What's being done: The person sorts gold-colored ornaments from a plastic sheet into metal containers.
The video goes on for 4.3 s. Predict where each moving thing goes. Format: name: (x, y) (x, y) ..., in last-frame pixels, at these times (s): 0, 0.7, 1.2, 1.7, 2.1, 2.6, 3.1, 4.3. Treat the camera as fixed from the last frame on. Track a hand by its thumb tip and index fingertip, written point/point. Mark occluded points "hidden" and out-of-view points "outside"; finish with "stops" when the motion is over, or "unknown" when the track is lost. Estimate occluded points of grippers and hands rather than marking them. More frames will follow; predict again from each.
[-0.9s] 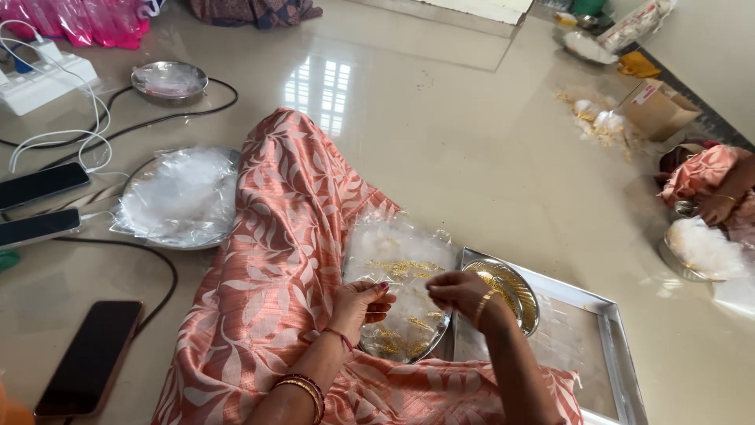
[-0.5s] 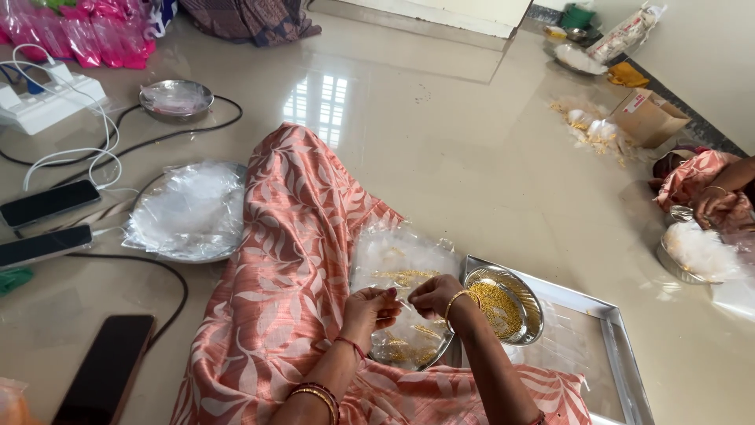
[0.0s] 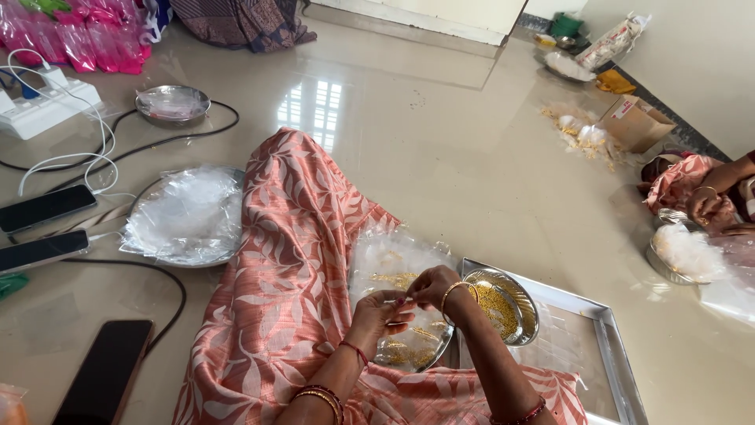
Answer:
left hand: (401, 298)/(404, 296) (403, 290)/(413, 289) (400, 284)/(417, 286) (393, 280)/(408, 285) (374, 280)/(383, 286) (358, 271)/(367, 278) (352, 279)/(362, 284) (362, 276)/(372, 285)
right hand: (411, 296)/(410, 294) (412, 276)/(414, 273) (412, 274)/(413, 277) (414, 275)/(421, 261) (426, 272)/(426, 263) (382, 345)/(382, 343) (365, 369)/(364, 365) (494, 339)/(497, 338)

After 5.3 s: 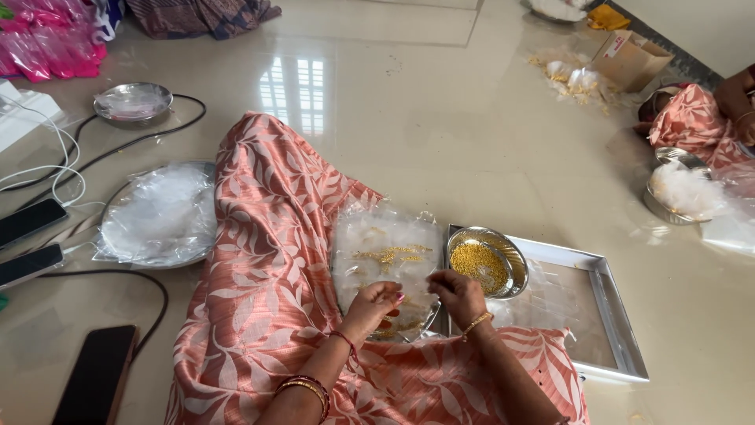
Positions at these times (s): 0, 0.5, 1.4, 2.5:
small clear plastic pouch: (418, 297) (403, 301) (410, 297) (385, 293)
left hand: (399, 296)/(401, 290) (394, 296)/(394, 295) (394, 289)/(395, 292) (378, 279)/(384, 283)
right hand: (433, 285)/(431, 280) (418, 289)/(417, 274) (424, 282)/(423, 279) (479, 279)/(472, 270)

